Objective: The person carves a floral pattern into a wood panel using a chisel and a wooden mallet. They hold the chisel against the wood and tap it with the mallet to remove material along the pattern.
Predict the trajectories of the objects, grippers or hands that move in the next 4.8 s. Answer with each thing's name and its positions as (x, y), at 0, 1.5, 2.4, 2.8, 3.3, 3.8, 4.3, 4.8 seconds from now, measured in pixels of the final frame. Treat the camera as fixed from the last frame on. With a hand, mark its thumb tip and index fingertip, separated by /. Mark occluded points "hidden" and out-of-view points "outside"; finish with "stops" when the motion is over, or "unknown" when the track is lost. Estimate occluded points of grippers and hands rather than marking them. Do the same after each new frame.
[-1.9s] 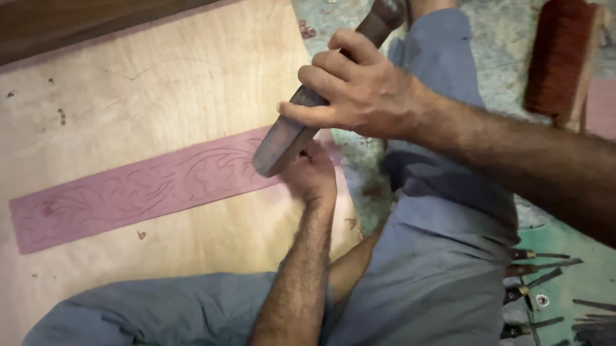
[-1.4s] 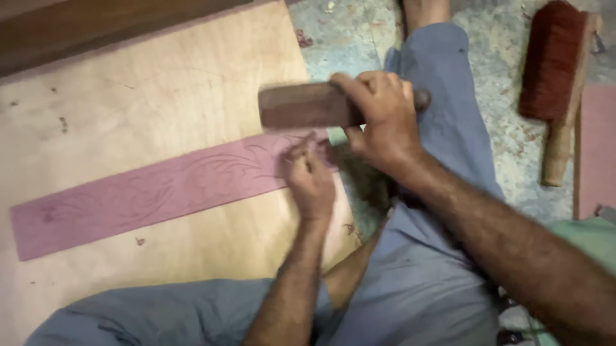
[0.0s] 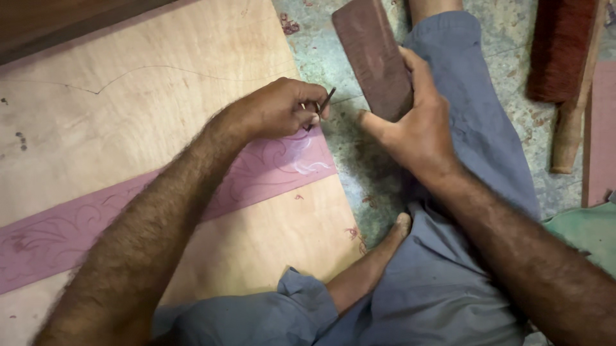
dark wooden mallet: (385, 82) (365, 61) (347, 80) (356, 84) (347, 81) (339, 76) (331, 67) (341, 63)
thin metal chisel: (322, 106) (315, 106) (306, 113) (294, 134) (288, 113) (290, 113) (296, 112) (304, 106)
left hand: (317, 118)/(325, 116) (311, 122)/(318, 118) (312, 122)/(314, 118) (305, 139)/(305, 136) (293, 117)/(291, 109) (299, 117)/(295, 111) (301, 120)/(302, 115) (307, 120)/(309, 114)
right hand: (361, 113)/(399, 52) (358, 105)/(365, 23) (360, 109)/(336, 40) (353, 120)/(348, 50) (352, 114)/(346, 45) (351, 109)/(339, 35) (344, 93)/(331, 13) (343, 83)/(340, 2)

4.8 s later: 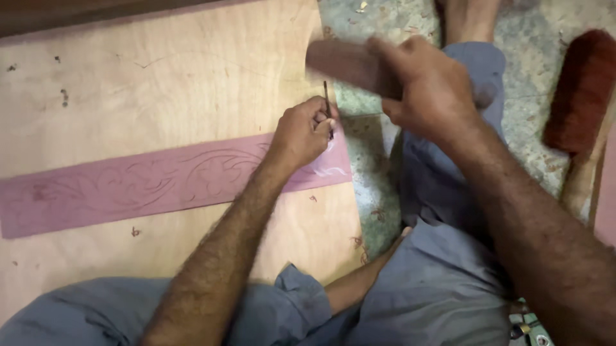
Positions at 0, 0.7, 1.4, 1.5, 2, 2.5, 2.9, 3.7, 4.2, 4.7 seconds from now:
dark wooden mallet: (377, 72) (399, 68) (408, 69) (398, 84) (402, 92) (404, 101) (424, 97) (420, 113) (415, 119) (408, 133)
thin metal chisel: (328, 109) (336, 106) (343, 108) (345, 109) (348, 113) (349, 116) (350, 118) (350, 126) (354, 132) (325, 136)
left hand: (329, 122)/(332, 117) (333, 120)/(337, 121) (339, 123)/(343, 123) (337, 123)/(341, 127) (338, 128)/(343, 131) (340, 132)/(343, 135) (337, 133)/(346, 138) (335, 143)/(339, 146) (338, 146)/(341, 148) (318, 160)/(321, 158)
right hand: (374, 92)/(388, 17) (382, 95)/(415, 22) (393, 106)/(420, 40) (391, 104)/(425, 37) (391, 114)/(429, 55) (388, 119)/(438, 57) (388, 128)/(437, 70) (384, 134)/(439, 87) (391, 155)/(430, 102) (392, 164)/(422, 119)

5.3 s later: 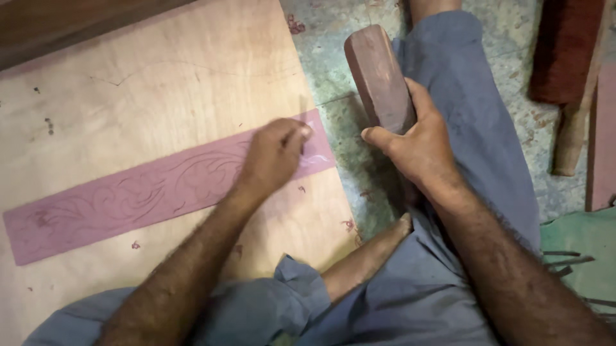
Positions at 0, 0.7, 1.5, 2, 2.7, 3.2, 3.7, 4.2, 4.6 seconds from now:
dark wooden mallet: (388, 98) (294, 83) (289, 91) (285, 93) (345, 50) (379, 180) (368, 195) (369, 194) (377, 198)
thin metal chisel: (303, 125) (282, 132) (286, 140) (283, 140) (285, 125) (309, 136) (322, 144) (322, 143) (320, 159)
left hand: (306, 132)/(309, 135) (282, 126)/(288, 126) (289, 128)/(290, 126) (286, 128)/(291, 127) (286, 117)/(288, 110) (313, 130)/(313, 121) (318, 154)/(328, 142) (312, 166)/(326, 146) (324, 168)/(333, 147)
right hand: (368, 134)/(397, 79) (308, 84)/(285, 47) (292, 107)/(263, 96) (288, 103)/(254, 101) (347, 83)/(343, 20) (392, 194)/(385, 142) (385, 215)/(365, 168) (387, 210)/(374, 162) (401, 215)/(381, 162)

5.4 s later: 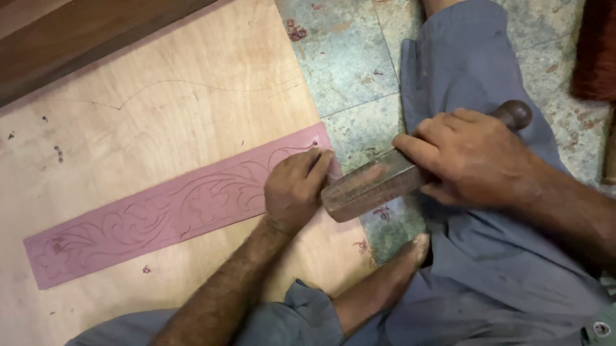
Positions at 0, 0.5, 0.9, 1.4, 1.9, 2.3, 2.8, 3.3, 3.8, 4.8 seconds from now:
dark wooden mallet: (404, 171) (408, 159) (417, 127) (416, 93) (403, 76) (286, 9) (245, 62) (235, 76) (238, 75) (233, 87)
thin metal chisel: (324, 168) (327, 170) (305, 152) (279, 129) (223, 133) (252, 126) (251, 129) (247, 135) (249, 139) (249, 144)
left hand: (321, 172)/(327, 153) (321, 170)/(328, 149) (243, 129)/(247, 112) (292, 129)/(298, 126) (232, 130)/(238, 127) (260, 131)/(262, 123) (261, 136)/(262, 132) (259, 137)/(259, 135) (258, 141)/(260, 140) (259, 144)/(262, 152)
right hand: (426, 186)/(390, 143) (430, 168)/(400, 129) (431, 146)/(421, 96) (420, 113)/(424, 62) (410, 101)/(415, 43) (315, 52)/outside (287, 72)/(221, 28) (264, 73)/(203, 37) (268, 72)/(203, 35) (258, 83)/(203, 54)

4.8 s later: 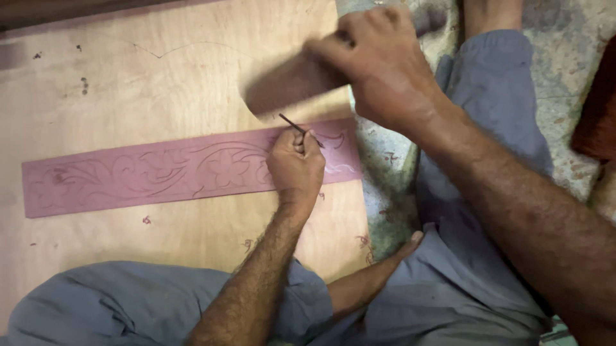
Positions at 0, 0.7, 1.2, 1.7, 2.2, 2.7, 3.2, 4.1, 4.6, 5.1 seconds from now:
dark wooden mallet: (325, 69) (304, 57) (314, 83) (347, 52) (325, 58) (317, 68) (317, 73) (298, 74) (291, 88) (303, 106)
thin metal chisel: (301, 131) (301, 134) (311, 145) (296, 124) (302, 121) (303, 128) (303, 135) (302, 138) (304, 147) (310, 153)
left hand: (310, 132)/(310, 141) (310, 134)/(311, 138) (316, 148)/(317, 144) (303, 125)/(301, 121) (310, 124)/(310, 122) (309, 128)/(310, 129) (309, 131)/(310, 132) (311, 136)/(313, 136) (314, 143)/(317, 137) (317, 147)/(318, 145)
right hand: (344, 74)/(316, 35) (338, 77)/(306, 39) (329, 97)/(310, 53) (361, 75)/(355, 11) (350, 74)/(320, 31) (339, 71)/(309, 42) (336, 71)/(299, 48) (326, 82)/(293, 50) (318, 92)/(284, 66) (312, 112)/(282, 88)

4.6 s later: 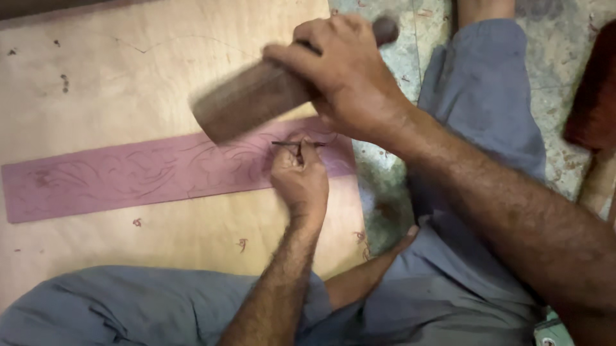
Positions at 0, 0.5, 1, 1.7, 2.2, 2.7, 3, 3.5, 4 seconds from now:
dark wooden mallet: (281, 85) (294, 103) (352, 31) (295, 93) (292, 100) (298, 101) (292, 110) (303, 115) (464, 39)
thin metal chisel: (298, 144) (304, 151) (295, 144) (295, 149) (295, 153) (299, 157) (301, 165) (303, 167) (303, 135)
left hand: (308, 140)/(311, 134) (311, 145)/(312, 142) (302, 140)/(301, 139) (305, 145)/(307, 140) (306, 147)/(311, 146) (309, 148)/(312, 142) (313, 149)/(316, 140) (313, 152)/(316, 147) (312, 133)/(307, 120)
right hand: (309, 88)/(272, 62) (304, 109)/(271, 85) (373, 65)/(375, 3) (312, 85)/(283, 72) (303, 98)/(274, 83) (298, 107)/(273, 97) (293, 112)/(269, 100) (307, 125)/(273, 109) (415, 55)/(462, 8)

